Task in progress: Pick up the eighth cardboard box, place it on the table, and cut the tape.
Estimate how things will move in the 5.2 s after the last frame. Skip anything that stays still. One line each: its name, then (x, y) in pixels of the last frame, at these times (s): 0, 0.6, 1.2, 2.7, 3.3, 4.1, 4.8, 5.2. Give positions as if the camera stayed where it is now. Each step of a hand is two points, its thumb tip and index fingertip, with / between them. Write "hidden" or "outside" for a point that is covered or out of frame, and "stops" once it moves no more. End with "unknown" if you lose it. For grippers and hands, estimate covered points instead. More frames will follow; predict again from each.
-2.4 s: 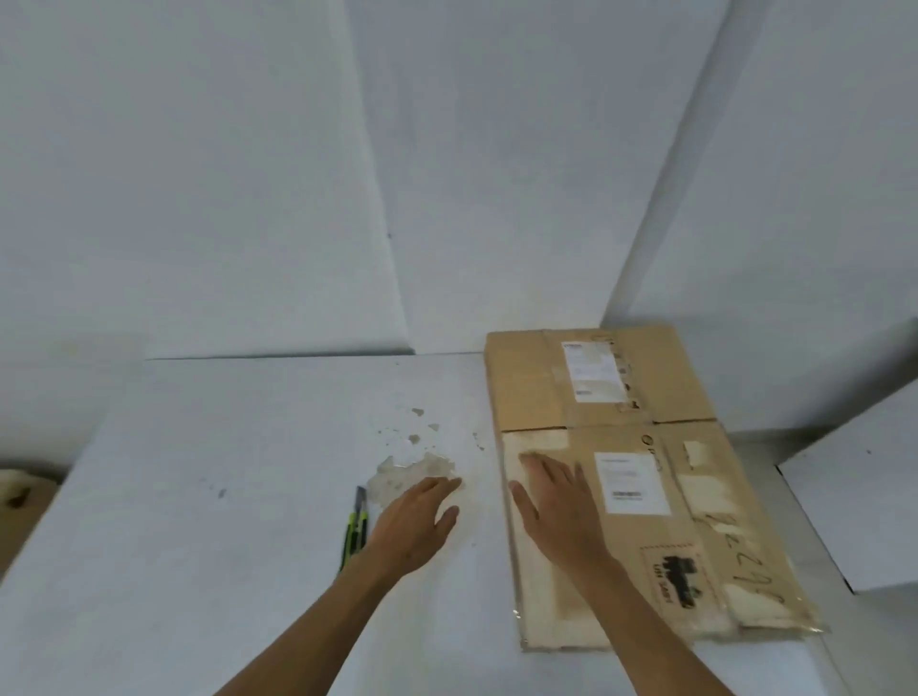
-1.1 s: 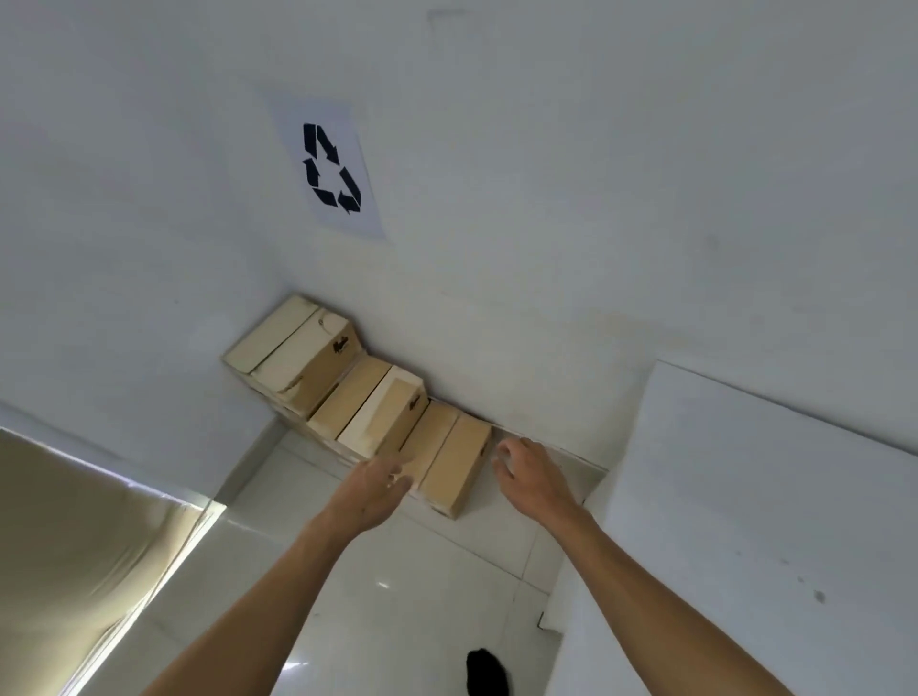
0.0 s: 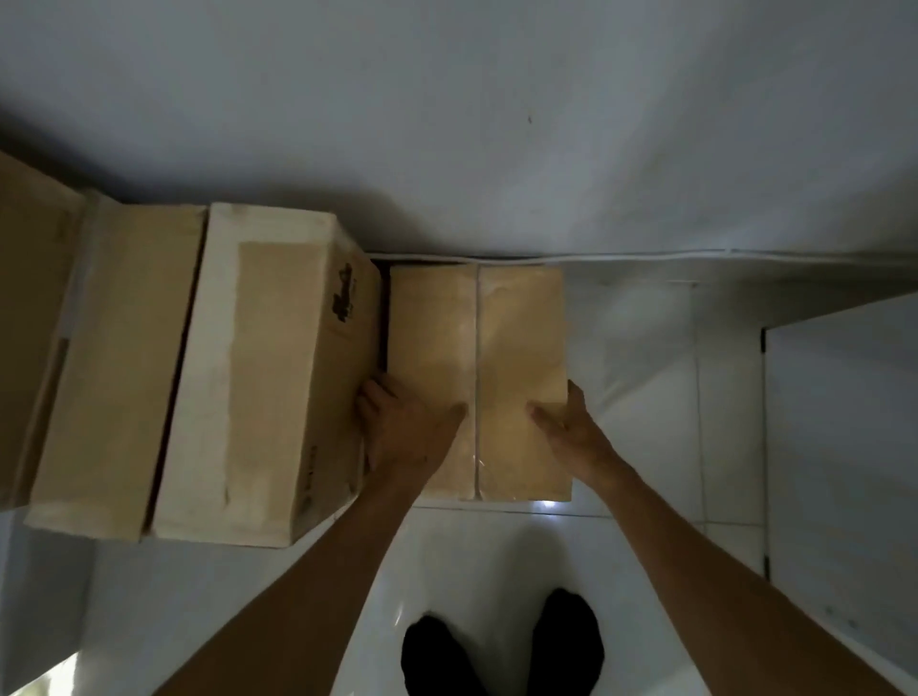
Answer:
small brown taped cardboard box: (478, 380) (542, 410) hidden hidden hidden hidden hidden hidden
left hand: (467, 406)/(379, 381) (590, 413)/(342, 371) unknown
right hand: (527, 402)/(557, 379) (822, 412)/(744, 403) unknown

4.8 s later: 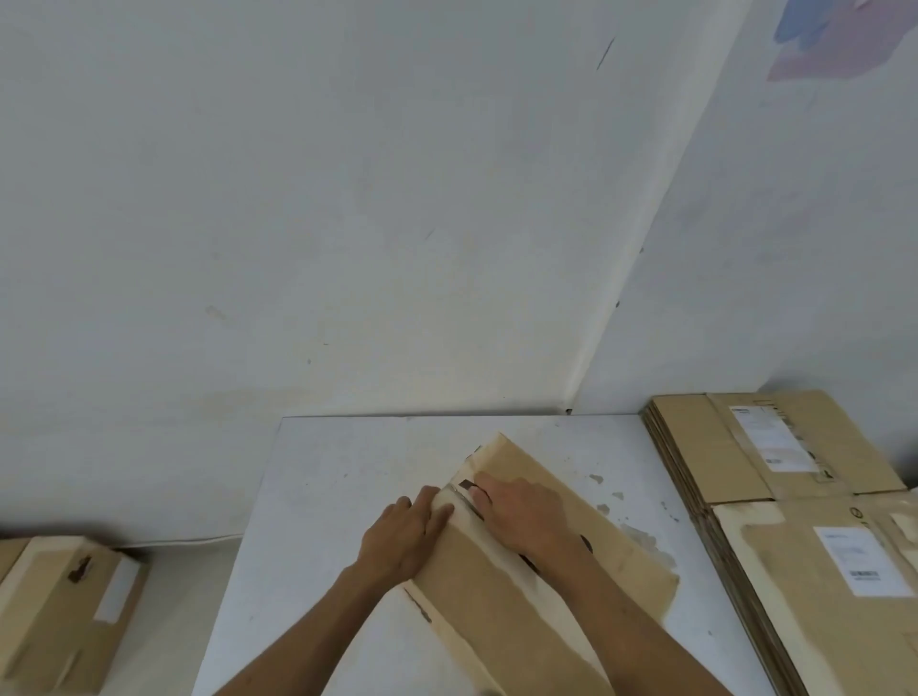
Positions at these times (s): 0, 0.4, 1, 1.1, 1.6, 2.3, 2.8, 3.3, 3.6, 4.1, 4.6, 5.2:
small brown taped cardboard box: (534, 577) (534, 573) (531, 569) (533, 567) (534, 571) (534, 580) (527, 585) (522, 588) (527, 589) (536, 544) (529, 528) (529, 516)
green and black utility knife: (528, 517) (517, 511) (516, 513) (516, 515) (532, 524) (604, 588) (637, 617) (676, 654) (680, 652) (669, 595) (684, 612) (693, 605)
left hand: (448, 500)/(441, 496) (444, 497)/(448, 483) (444, 496)/(448, 483) (445, 496)/(449, 483) (444, 496)/(448, 484) (444, 511)/(456, 487) (529, 641)/(513, 528) (583, 688)/(555, 583) outside/(567, 593) (602, 660)/(554, 529) (582, 638)/(547, 516) (571, 624)/(558, 521)
right hand: (478, 483)/(487, 497) (464, 479)/(476, 486) (467, 479)/(474, 487) (469, 482)/(476, 490) (477, 493)/(491, 512) (535, 547)/(554, 572) (561, 576)/(578, 598) (597, 606)/(607, 632) (597, 607)/(613, 632) (601, 570)/(601, 572) (618, 579)/(628, 599) (625, 573)/(635, 593)

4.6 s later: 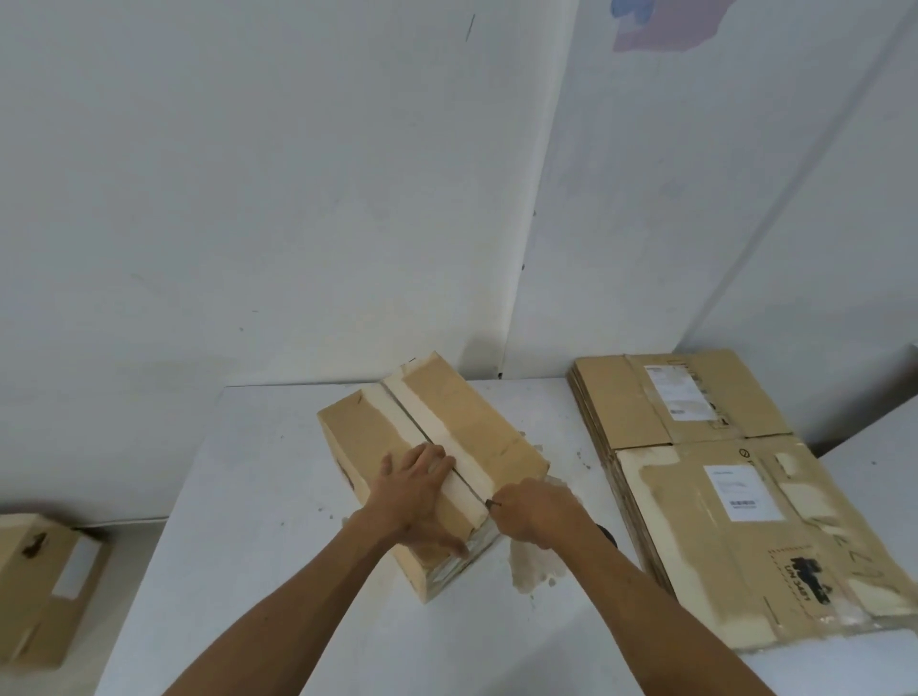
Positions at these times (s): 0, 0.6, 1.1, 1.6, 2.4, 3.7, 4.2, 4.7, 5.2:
green and black utility knife: (554, 522) (561, 516) (554, 524) (553, 534) (553, 534) (538, 525) (534, 521) (529, 524) (546, 535)
left hand: (469, 551)/(452, 455) (461, 540)/(462, 458) (462, 537)/(465, 467) (465, 542)/(461, 472) (465, 537)/(463, 471) (457, 529)/(449, 468) (455, 528)/(451, 466) (452, 533)/(449, 470) (464, 530)/(452, 465)
right hand: (504, 500)/(514, 518) (509, 494)/(521, 513) (502, 498)/(519, 523) (485, 527)/(502, 530) (492, 524)/(499, 513) (479, 525)/(491, 520) (476, 517)/(488, 515) (468, 521)/(481, 520) (482, 514)/(493, 511)

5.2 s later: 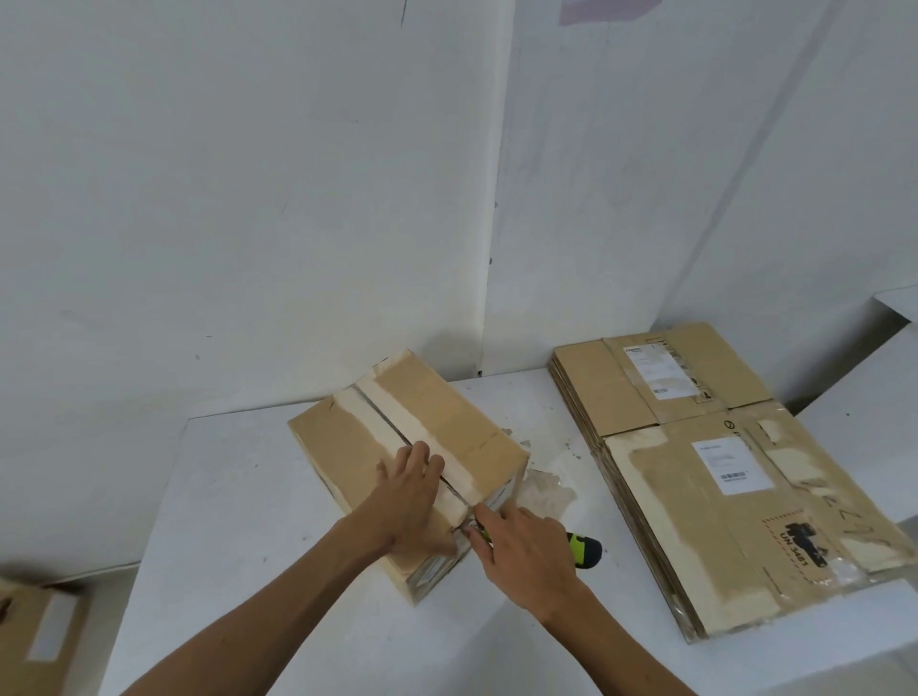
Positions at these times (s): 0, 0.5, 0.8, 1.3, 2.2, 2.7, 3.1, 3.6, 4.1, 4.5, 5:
small brown taped cardboard box: (406, 464) (410, 457) (410, 457) (413, 483) (386, 524) (388, 523) (389, 525) (390, 527) (396, 520) (433, 495) (427, 482)
green and black utility knife: (542, 542) (550, 523) (538, 522) (548, 483) (533, 508) (562, 481) (552, 476) (549, 477) (533, 466) (529, 479) (498, 495)
left hand: (456, 549)/(438, 479) (431, 534)/(428, 540) (435, 524)/(429, 537) (412, 471)/(356, 445) (430, 488)/(442, 413) (446, 493)/(444, 412) (448, 503)/(448, 430) (440, 510)/(456, 453) (435, 424)/(429, 418) (316, 396)/(320, 419) (333, 456)/(329, 422)
right hand: (474, 528)/(485, 523) (477, 503)/(491, 493) (491, 501)/(508, 520) (483, 486)/(513, 479) (468, 537)/(490, 494) (486, 483)/(525, 495) (482, 481)/(511, 479) (478, 485)/(513, 487) (488, 445)/(519, 470) (466, 483)/(506, 445) (468, 472)/(480, 459)

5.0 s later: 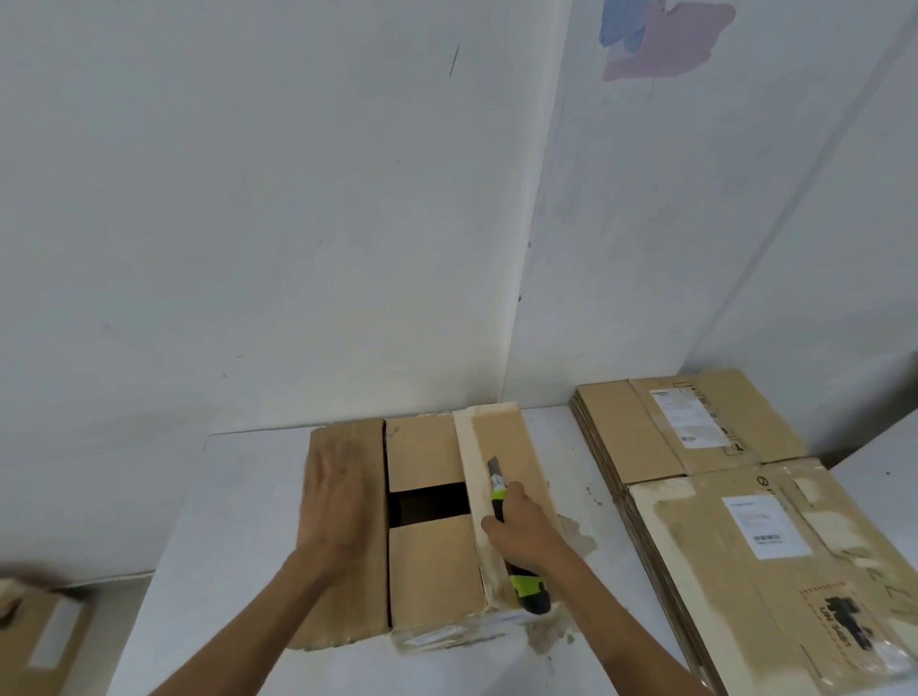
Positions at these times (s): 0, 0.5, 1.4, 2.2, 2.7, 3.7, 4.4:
small brown taped cardboard box: (445, 524) (450, 521) (438, 490) (443, 531) (439, 534) (457, 542) (458, 544)
green and black utility knife: (516, 542) (572, 566) (570, 595) (540, 543) (450, 506) (399, 460) (384, 443)
left hand: (351, 488)/(348, 452) (496, 548)/(488, 561) (483, 499)/(473, 505) (501, 560)/(490, 573) (473, 493)/(472, 494) (414, 463)/(414, 445) (399, 450)/(407, 434)
right hand: (487, 516)/(499, 502) (523, 509)/(538, 537) (496, 542)/(519, 552) (505, 506)/(513, 515) (458, 444)/(452, 481) (481, 497)/(492, 446) (478, 509)/(485, 450)

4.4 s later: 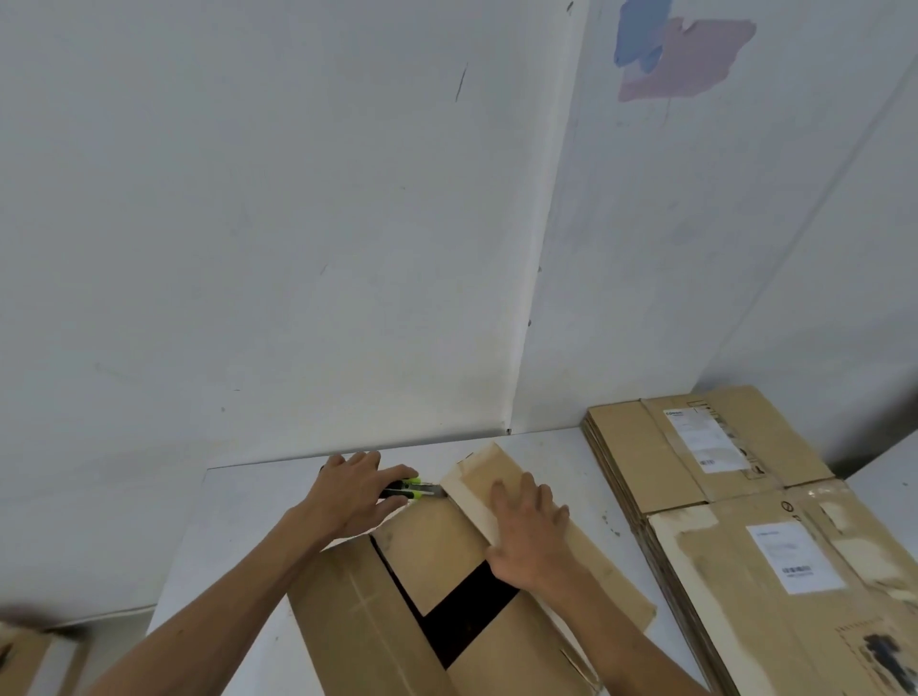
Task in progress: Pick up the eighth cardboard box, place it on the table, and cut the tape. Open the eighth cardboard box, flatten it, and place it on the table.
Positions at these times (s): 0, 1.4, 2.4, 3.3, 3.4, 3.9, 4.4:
small brown taped cardboard box: (473, 588) (474, 585) (488, 582) (496, 583) (494, 578) (487, 578) (473, 611)
green and black utility knife: (394, 489) (399, 473) (292, 520) (296, 686) stops
left hand: (409, 492)/(416, 470) (410, 479)/(422, 460) (303, 518)/(300, 523) (317, 489)/(323, 507) (346, 469)/(335, 463) (525, 601)/(496, 590) outside
right hand: (493, 550)/(499, 484) (494, 569)/(501, 509) (503, 544)/(522, 492) (532, 490)/(536, 461) (555, 464)/(548, 452) (612, 483)/(611, 485) (515, 542)/(503, 465)

